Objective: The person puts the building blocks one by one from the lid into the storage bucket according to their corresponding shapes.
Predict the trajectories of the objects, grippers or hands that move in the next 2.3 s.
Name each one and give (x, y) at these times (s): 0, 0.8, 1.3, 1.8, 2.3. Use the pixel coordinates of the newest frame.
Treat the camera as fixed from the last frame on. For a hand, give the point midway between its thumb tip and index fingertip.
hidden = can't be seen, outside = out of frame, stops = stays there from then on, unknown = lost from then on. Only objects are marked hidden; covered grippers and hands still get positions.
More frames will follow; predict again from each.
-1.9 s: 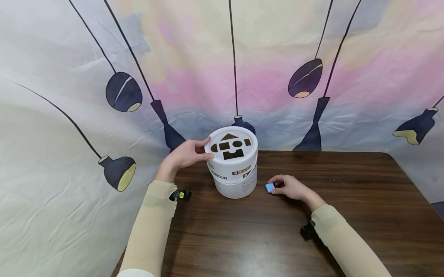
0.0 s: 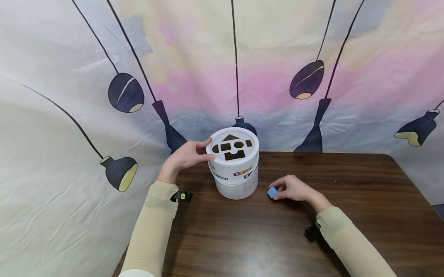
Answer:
small blue cube block: (273, 192) (273, 155) (255, 139) (249, 139) (248, 141)
right hand: (266, 193) (266, 156) (247, 138) (242, 138) (241, 140)

